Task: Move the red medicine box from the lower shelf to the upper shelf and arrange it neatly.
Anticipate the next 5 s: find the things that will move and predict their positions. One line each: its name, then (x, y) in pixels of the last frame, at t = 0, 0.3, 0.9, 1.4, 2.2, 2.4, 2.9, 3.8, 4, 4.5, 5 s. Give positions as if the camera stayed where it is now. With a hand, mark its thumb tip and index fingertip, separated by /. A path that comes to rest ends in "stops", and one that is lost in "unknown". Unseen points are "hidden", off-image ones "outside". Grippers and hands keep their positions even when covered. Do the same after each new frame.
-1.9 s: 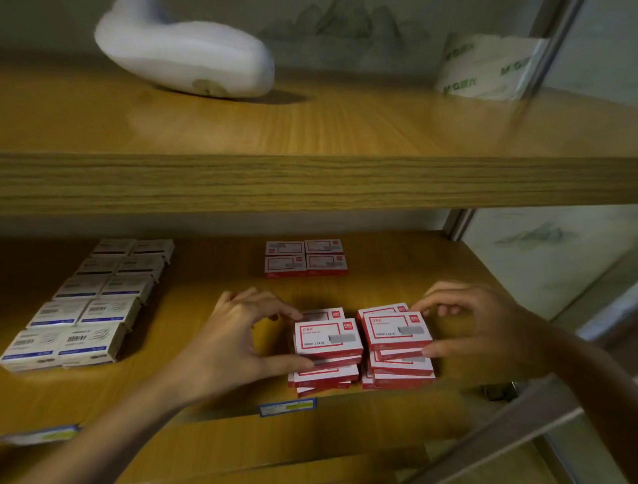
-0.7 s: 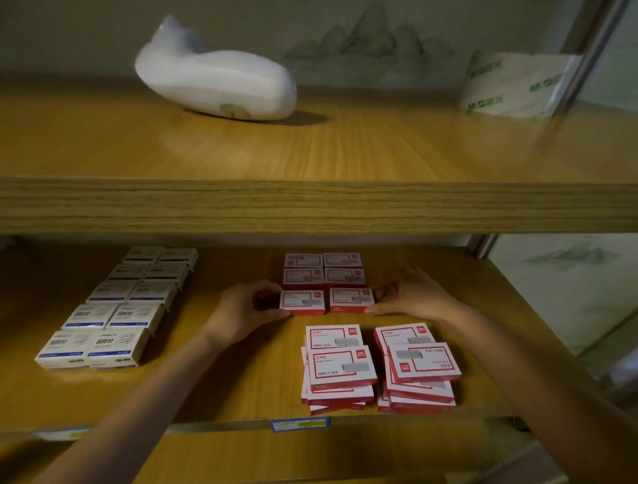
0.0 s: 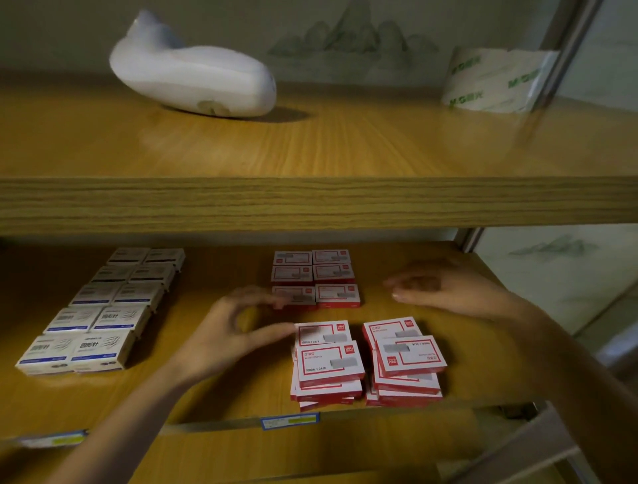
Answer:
red and white box: (330, 362) (330, 362) (294, 290) (296, 254) stops
red and white box: (411, 355) (410, 355) (380, 288) (335, 252) stops
red and white box: (323, 332) (323, 332) (323, 332) (323, 332) (323, 332) (323, 332) (322, 335) (292, 269) stops
red and white box: (392, 329) (392, 329) (392, 329) (392, 329) (392, 329) (392, 329) (393, 332) (335, 267) stops
left hand: (295, 330)/(295, 302) (314, 402)/(315, 342) (284, 305)/(279, 284) (278, 264)/(278, 249) (301, 275)/(295, 258) (301, 341)/(305, 311) (301, 352)/(304, 321) (274, 277)/(277, 259) (276, 277)/(276, 260) (286, 294)/(284, 280) (314, 411)/(313, 360)
right hand: (392, 294)/(383, 283) (433, 378)/(410, 334) (389, 297)/(390, 272) (351, 253)/(348, 245) (359, 256)/(355, 241) (398, 303)/(386, 290) (411, 346)/(396, 321) (349, 279)/(346, 256) (347, 279)/(346, 258) (365, 270)/(367, 258) (422, 396)/(403, 347)

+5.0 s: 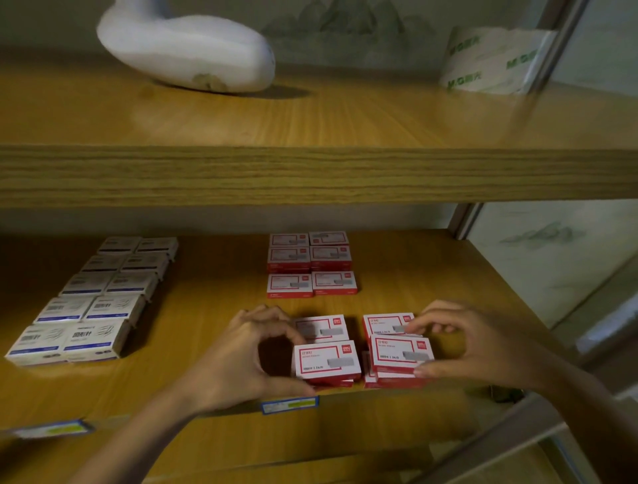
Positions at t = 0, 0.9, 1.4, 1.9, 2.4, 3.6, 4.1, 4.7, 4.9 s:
red and white box: (327, 360) (286, 276) stops
red and white box: (402, 352) (338, 273) stops
red and white box: (321, 328) (321, 328) (321, 328) (321, 328) (320, 329) (290, 306) (291, 306) hidden hidden
red and white box: (390, 324) (390, 324) (390, 324) (390, 324) (390, 325) (338, 303) (332, 303) stops
red and white box: hidden (321, 365) (321, 365) (321, 365) (321, 365) (321, 365) (321, 365) (282, 308) (286, 304)
red and white box: hidden (405, 362) (405, 362) (405, 362) (405, 362) (405, 362) (404, 362) (368, 301) (353, 296)
left hand: (314, 392)/(311, 344) (275, 284)/(272, 259) (278, 286)/(272, 260) (307, 340)/(308, 310) (311, 336)/(313, 308) (277, 313)/(276, 289) (304, 387)/(305, 345) (265, 321)/(265, 289) (271, 314)/(267, 284)
right hand: (420, 376)/(400, 330) (345, 278)/(346, 254) (339, 275)/(343, 261) (408, 332)/(396, 312) (408, 336)/(391, 310) (352, 309)/(346, 289) (419, 392)/(400, 342) (375, 316)/(367, 287) (359, 308)/(354, 279)

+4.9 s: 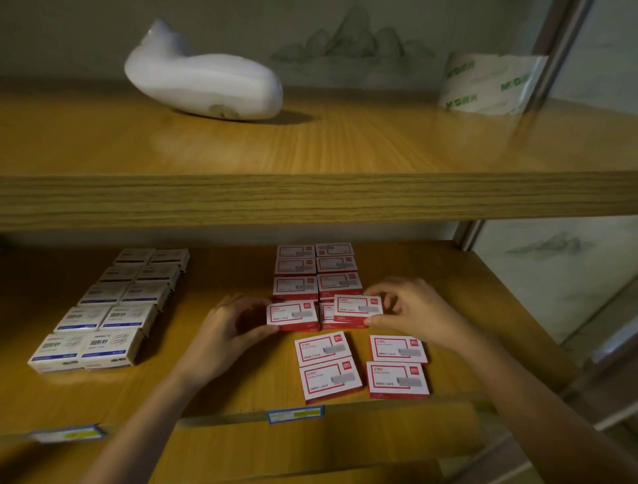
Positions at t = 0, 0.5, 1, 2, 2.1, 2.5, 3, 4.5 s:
red and white box: (358, 307) (345, 306) stops
red and white box: (330, 378) (330, 378) (330, 378) (326, 367) (328, 351) (325, 342) (304, 344) (293, 336)
red and white box: (398, 379) (398, 379) (398, 379) (409, 361) (408, 348) (401, 343) (390, 343) (347, 333)
red and white box: (322, 348) (322, 348) (322, 348) (322, 348) (324, 351) (333, 359) (307, 362) (293, 356)
red and white box: (398, 348) (398, 348) (398, 348) (398, 348) (398, 348) (406, 365) (397, 367) (347, 357)
left hand: (277, 324)/(274, 295) (282, 320)/(277, 293) (320, 413)/(315, 354) (313, 398)/(304, 357) (317, 373)/(307, 340) (316, 371)/(306, 335) (290, 373)/(283, 332) (271, 300)/(275, 292)
right hand: (363, 319)/(358, 291) (350, 318)/(349, 288) (410, 386)/(396, 348) (418, 383)/(410, 343) (417, 368)/(411, 333) (412, 361)/(403, 325) (402, 367)/(396, 324) (374, 302)/(349, 293)

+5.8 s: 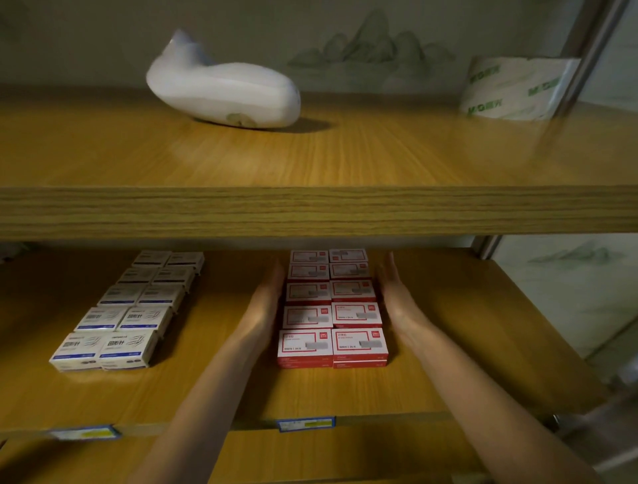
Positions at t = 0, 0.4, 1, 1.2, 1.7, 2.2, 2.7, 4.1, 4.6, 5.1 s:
left hand: (278, 263)/(302, 274) (283, 266)/(306, 280) (283, 237)/(318, 258) (282, 236)/(314, 256) (283, 274)/(316, 284) (282, 294)/(314, 303) (272, 276)/(301, 287) (161, 247)/(167, 231) (108, 244)/(143, 261) (109, 242)/(138, 267)
right hand: (384, 255)/(359, 260) (378, 258)/(351, 269) (373, 239)/(346, 276) (376, 239)/(345, 275) (378, 268)/(342, 284) (392, 289)/(364, 285) (396, 273)/(378, 271) (275, 239)/(277, 228) (176, 252)/(163, 248) (147, 250)/(147, 257)

